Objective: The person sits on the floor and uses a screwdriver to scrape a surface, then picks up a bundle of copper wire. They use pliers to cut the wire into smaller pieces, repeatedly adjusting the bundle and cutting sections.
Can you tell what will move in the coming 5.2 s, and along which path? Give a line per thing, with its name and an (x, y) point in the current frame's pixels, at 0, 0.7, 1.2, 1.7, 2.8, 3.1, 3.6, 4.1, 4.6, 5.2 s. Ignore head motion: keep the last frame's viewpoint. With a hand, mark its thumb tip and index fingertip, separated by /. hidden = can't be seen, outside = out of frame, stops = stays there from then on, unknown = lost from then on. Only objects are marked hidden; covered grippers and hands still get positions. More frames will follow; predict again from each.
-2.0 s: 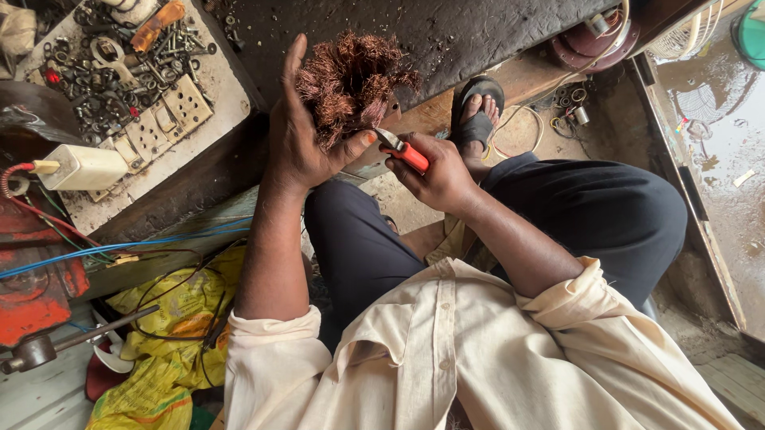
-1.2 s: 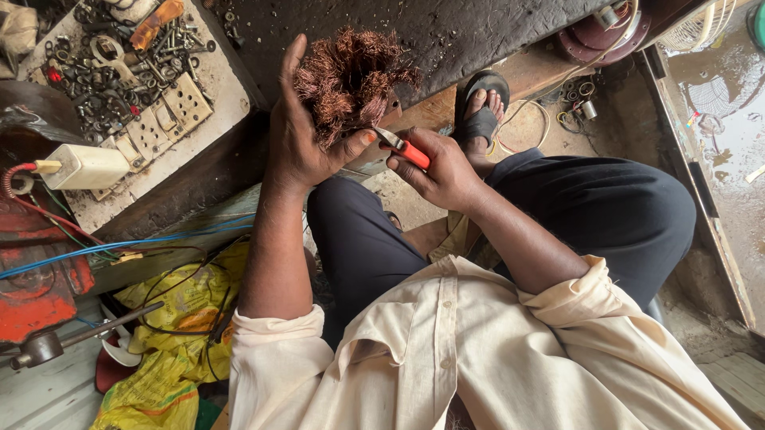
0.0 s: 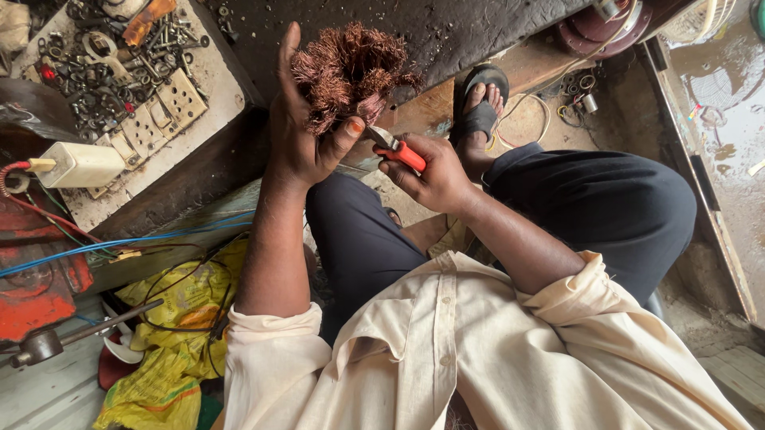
bundle of copper wire windings: (349, 76) (351, 81) (340, 71) (359, 63) (393, 72) (393, 73) (376, 63) (373, 64) (380, 71) (383, 79)
red-handled cutting pliers: (399, 150) (399, 151) (388, 145) (393, 142) (396, 143) (395, 142) (411, 141) (426, 181) (420, 163) (422, 154)
left hand: (359, 127)/(286, 34) (360, 133)/(291, 40) (348, 120)/(275, 31) (371, 101)/(296, 26) (394, 80)/(369, 52) (387, 79)/(371, 59) (379, 84)/(349, 42) (380, 94)/(350, 53) (394, 102)/(354, 57) (397, 107)/(331, 53)
right hand: (387, 169)/(381, 152) (383, 170)/(380, 153) (381, 177)/(384, 150) (385, 168)/(377, 148) (369, 163)/(369, 155) (366, 161)/(366, 147) (404, 154)/(392, 137) (424, 198)/(411, 184) (418, 190)/(411, 173) (418, 182)/(414, 154)

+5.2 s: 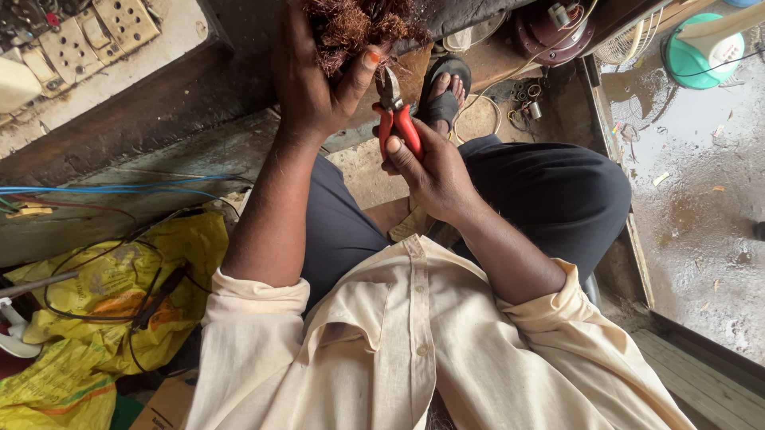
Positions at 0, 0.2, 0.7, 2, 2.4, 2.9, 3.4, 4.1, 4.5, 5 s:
bundle of copper wire windings: (361, 24) (362, 27) (364, 31) (350, 41) (334, 9) (327, 4) (328, 6) (328, 9) (328, 13) (335, 22)
red-handled cutting pliers: (394, 116) (395, 115) (393, 120) (378, 101) (386, 100) (440, 81) (381, 110) (375, 102) (377, 99) (379, 107)
left hand: (373, 59)/outside (373, 59)/outside (375, 62)/outside (363, 37)/(335, 12) (347, 38)/outside (338, 42)/outside (339, 45)/outside (339, 45)/outside (344, 56)/outside (349, 59)/outside
right hand: (389, 143)/(385, 118) (384, 144)/(387, 112) (380, 146)/(378, 122) (356, 109)/(364, 97) (379, 123)/(372, 105) (427, 90)/(416, 70) (374, 128)/(373, 112) (367, 123)/(364, 106) (371, 126)/(362, 125) (358, 127)/(359, 114)

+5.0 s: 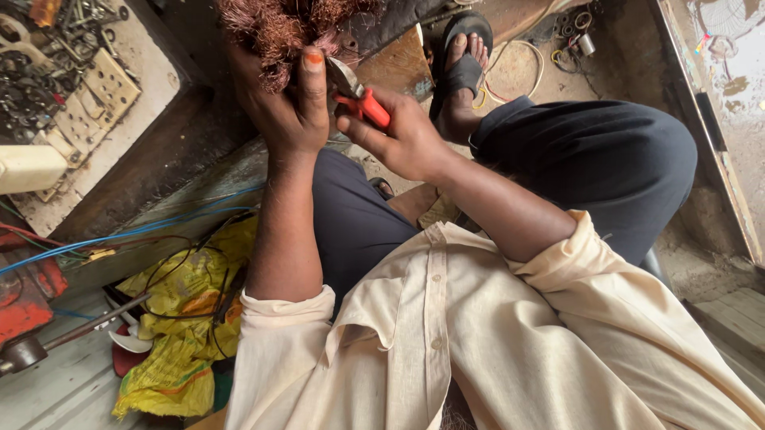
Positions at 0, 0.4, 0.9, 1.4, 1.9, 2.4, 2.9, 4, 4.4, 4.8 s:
bundle of copper wire windings: (292, 24) (288, 34) (308, 39) (306, 25) (302, 10) (304, 3) (301, 3) (366, 105) (297, 15) outside
red-handled cutting pliers: (361, 99) (363, 98) (365, 96) (357, 107) (370, 110) (374, 91) (381, 91) (416, 185) (451, 162) (466, 112)
left hand: (313, 60)/(246, 9) (310, 52)/(256, 2) (318, 44)/(283, 8) (308, 49)/(269, 3) (309, 42)/outside (315, 41)/(278, 2) (312, 46)/(283, 8) (304, 93)/(360, 86) (284, 37)/outside outside
right hand: (341, 125)/(344, 111) (342, 118)/(346, 102) (343, 118)/(343, 101) (341, 130)/(342, 125) (370, 132)/(348, 142) (361, 112)/(347, 107) (357, 111)/(351, 109) (376, 211)/(374, 199) (410, 192)/(409, 177) (418, 145)/(423, 116)

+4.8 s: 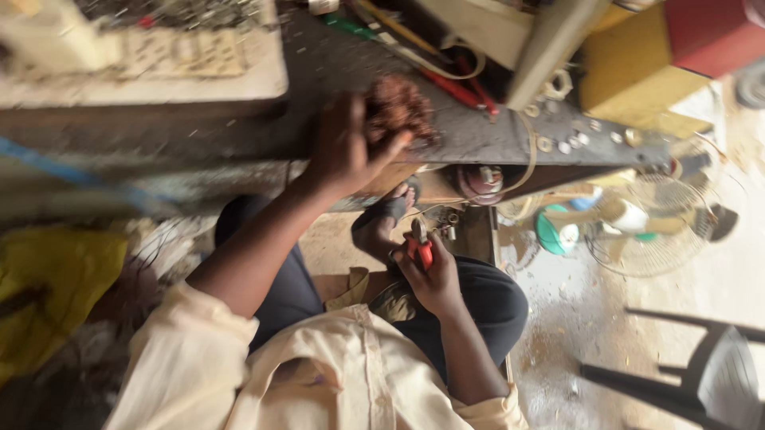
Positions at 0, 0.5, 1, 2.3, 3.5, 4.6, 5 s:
bundle of copper wire windings: (394, 112) (370, 117) (368, 116) (384, 116) (383, 116) (367, 117) (362, 104)
red-handled cutting pliers: (420, 247) (440, 133) (413, 100) stops
left hand: (403, 137)/(371, 102) (378, 146)/(339, 95) (380, 145)/(341, 95) (381, 163)/(384, 155) (362, 161)/(356, 155) (355, 156)/(345, 156) (353, 139)/(341, 139)
right hand: (398, 255)/(409, 237) (428, 151)/(449, 114) (385, 179)/(393, 156) (401, 161)/(401, 148) (403, 157)/(406, 146) (403, 154)/(401, 147) (383, 177)/(387, 158)

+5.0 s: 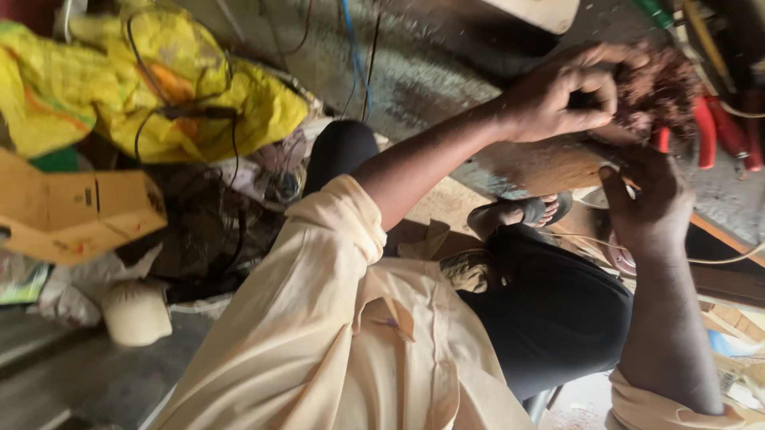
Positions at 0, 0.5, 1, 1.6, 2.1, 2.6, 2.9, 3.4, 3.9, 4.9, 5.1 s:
bundle of copper wire windings: (655, 93) (673, 83) (627, 130) (621, 107) (644, 94) (644, 94) (643, 90) (677, 98) (659, 94) (651, 91) (652, 95)
red-handled cutting pliers: (693, 119) (693, 119) (693, 119) (693, 119) (693, 119) (664, 107) (670, 172) (562, 256) (561, 188) (583, 188) (595, 194)
left hand: (608, 120)/(597, 112) (616, 122)/(606, 112) (600, 138)/(607, 115) (590, 123)/(594, 113) (588, 122)/(590, 110) (589, 120)/(591, 111) (588, 121)/(591, 111) (607, 145)/(658, 69) (607, 130)/(669, 65) (606, 126)/(663, 69) (604, 129)/(660, 74)
right hand: (603, 173)/(625, 158) (576, 176)/(601, 164) (560, 192)/(580, 170) (561, 196)/(579, 185) (637, 165)/(702, 139) (642, 150)/(682, 118) (683, 196)/(677, 182) (549, 270)/(541, 247) (550, 213)/(550, 186) (581, 213)/(568, 202) (596, 215)/(580, 203)

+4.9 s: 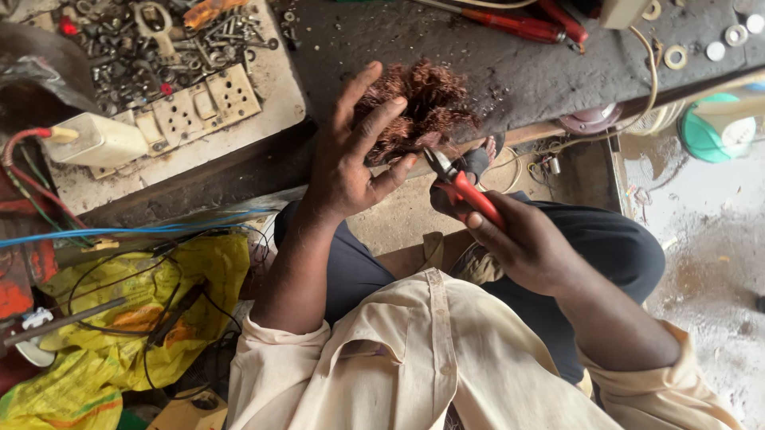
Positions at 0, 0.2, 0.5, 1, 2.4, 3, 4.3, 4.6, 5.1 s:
bundle of copper wire windings: (414, 112) (419, 111) (413, 119) (401, 132) (421, 140) (411, 130) (450, 124) (451, 124) (438, 121)
red-handled cutting pliers: (461, 189) (472, 189) (474, 188) (447, 187) (421, 201) (424, 191) (435, 191) (428, 193) (416, 185)
left hand: (415, 157)/(399, 99) (418, 159)/(404, 99) (414, 162)/(396, 103) (418, 172)/(352, 75) (409, 150)/(375, 90) (399, 139)/(364, 87) (458, 162)/(417, 103) (458, 153)/(420, 102) (439, 145)/(403, 103)
right hand: (471, 222)/(463, 208) (480, 218)/(469, 205) (482, 210)/(471, 201) (439, 208)/(431, 197) (405, 202)/(411, 192) (419, 211)/(415, 198) (437, 201)/(422, 202) (427, 202)/(414, 201) (402, 197)/(401, 184)

